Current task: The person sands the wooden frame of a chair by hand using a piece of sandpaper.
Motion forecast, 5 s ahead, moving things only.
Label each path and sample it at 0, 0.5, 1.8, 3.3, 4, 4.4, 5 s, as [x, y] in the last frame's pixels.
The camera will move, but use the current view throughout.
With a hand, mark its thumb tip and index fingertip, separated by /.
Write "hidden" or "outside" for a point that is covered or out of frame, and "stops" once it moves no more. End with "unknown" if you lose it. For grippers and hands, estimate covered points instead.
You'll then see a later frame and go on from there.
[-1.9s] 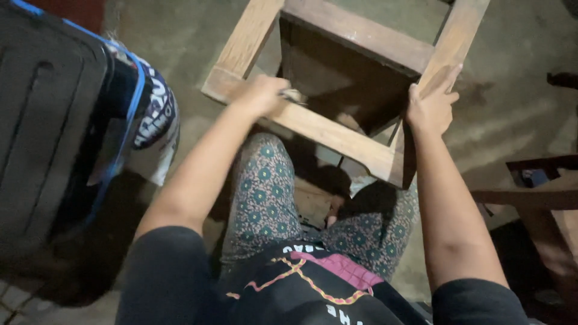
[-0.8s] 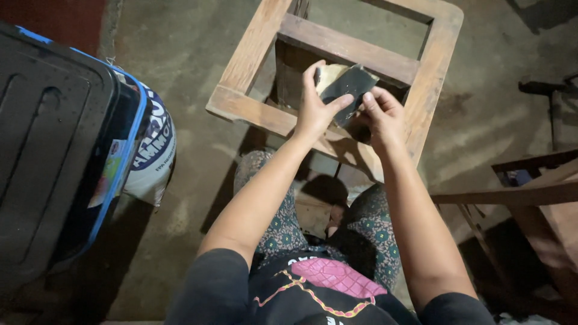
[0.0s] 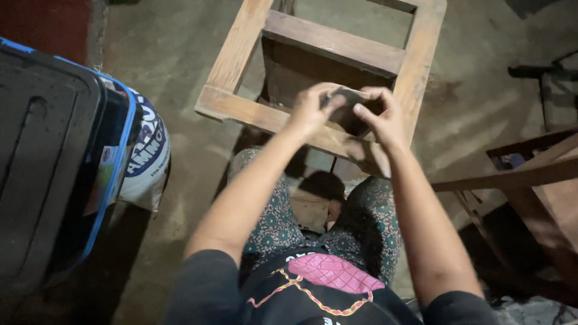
dark piece of sandpaper: [344, 97] [310, 129] [347, 147] [279, 83] [189, 73] [204, 63] [237, 97]
wooden chair: [325, 65] [326, 61] [325, 64] [282, 0] [313, 33] [317, 59] [323, 62]
left hand: [338, 101]/[339, 90] [306, 127]/[308, 128] [345, 142]/[353, 135] [267, 87]/[275, 68] [168, 64]/[185, 66] [206, 68]/[202, 46] [241, 95]/[236, 83]
right hand: [357, 99]/[370, 92] [388, 94]/[409, 76] [382, 99]/[411, 76] [331, 32]/[343, 35] [345, 93]/[351, 96] [363, 104]/[362, 118] [310, 59]/[340, 40]

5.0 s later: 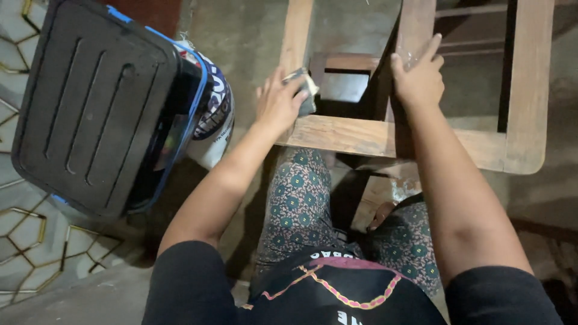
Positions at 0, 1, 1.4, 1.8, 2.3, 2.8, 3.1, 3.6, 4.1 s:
dark piece of sandpaper: [303, 90] [318, 35] [316, 11] outside [319, 32] [319, 47] outside outside outside
wooden chair: [411, 59] [404, 37] [395, 25] [396, 29] [394, 26] [389, 21] [395, 23] [393, 15] [396, 17]
left hand: [307, 89]/[304, 74] [299, 42]/[294, 20] [299, 44]/[293, 20] [300, 47]/[292, 20] [297, 46]/[293, 25] [296, 45]/[290, 21] [298, 46]/[291, 20] [296, 48]/[292, 24] [296, 49]/[292, 25]
right hand: [395, 54]/[440, 34] [319, 37]/[317, 48] [316, 0]/[318, 12] outside [315, 40]/[315, 42] [323, 41]/[322, 41] outside [316, 4]/outside [315, 12]/[315, 6]

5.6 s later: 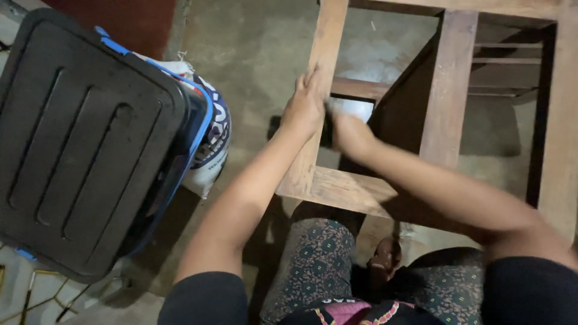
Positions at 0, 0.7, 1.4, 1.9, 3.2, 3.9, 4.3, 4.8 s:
dark piece of sandpaper: [329, 122] [327, 156] [369, 173] [339, 170] [367, 172] [327, 164] stops
wooden chair: [438, 95] [439, 111] [442, 121] [439, 126] [441, 119] [439, 117] [443, 118] [443, 119]
left hand: [317, 94]/[316, 70] [314, 86]/[304, 95] [316, 86]/[311, 100] [315, 87]/[310, 100] [314, 88]/[307, 101] [310, 90]/[297, 91] stops
right hand: [334, 135]/[330, 120] [334, 165]/[325, 156] [371, 184]/[374, 182] [346, 180]/[353, 183] [369, 180]/[376, 185] [340, 170]/[335, 168] [340, 170]/[333, 170] [334, 170]/[331, 168]

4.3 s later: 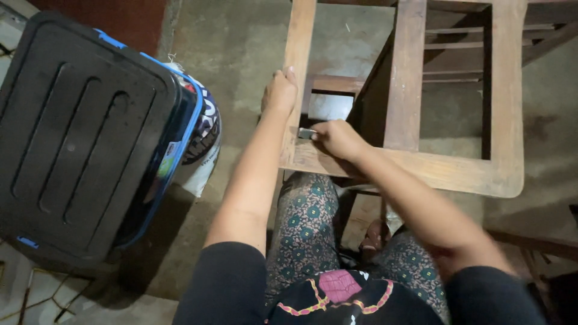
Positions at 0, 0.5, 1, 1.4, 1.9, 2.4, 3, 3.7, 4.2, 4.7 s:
dark piece of sandpaper: [307, 134] [305, 132] [305, 133] [326, 136] [326, 135] [318, 136] [320, 137] [345, 141] [377, 127] [404, 131]
wooden chair: [402, 81] [402, 81] [404, 80] [402, 82] [400, 93] [401, 95] [396, 96] [403, 97] [398, 112] [398, 112]
left hand: [287, 70]/[276, 74] [287, 68]/[275, 72] [288, 68]/[276, 72] [286, 68]/[275, 72] [288, 66]/[285, 79] [289, 66]/[287, 79] [289, 67]/[285, 81] [289, 65]/[288, 80] [304, 86]/[288, 65] [260, 217]/[245, 211]
right hand: [318, 139]/[313, 140] [313, 139]/[311, 138] [315, 141]/[313, 141] [333, 146]/[329, 145] [334, 144]/[333, 145] [331, 142]/[330, 146] [332, 144]/[328, 144] [364, 155]/[348, 140] [397, 136]/[382, 124] [415, 136]/[408, 135]

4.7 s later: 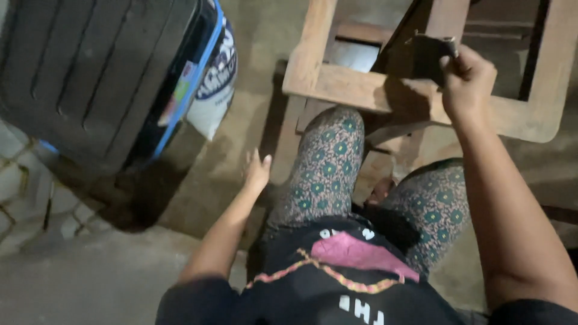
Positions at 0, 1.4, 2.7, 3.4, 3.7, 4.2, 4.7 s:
dark piece of sandpaper: [433, 56] [380, 75] [363, 67] [399, 74] [371, 71] [380, 66] [371, 60]
wooden chair: [424, 50] [431, 44] [428, 49] [435, 22] [443, 12] [435, 26] [443, 6]
left hand: [270, 153]/[256, 147] [369, 78]/[379, 79] [353, 66]/[362, 71] [391, 78]/[392, 78] [361, 76]/[367, 77] [369, 73]/[372, 73] [359, 64]/[369, 61]
right hand: [445, 61]/[438, 61] [479, 78]/[478, 107] [484, 74]/[483, 104] [477, 80]/[478, 99] stops

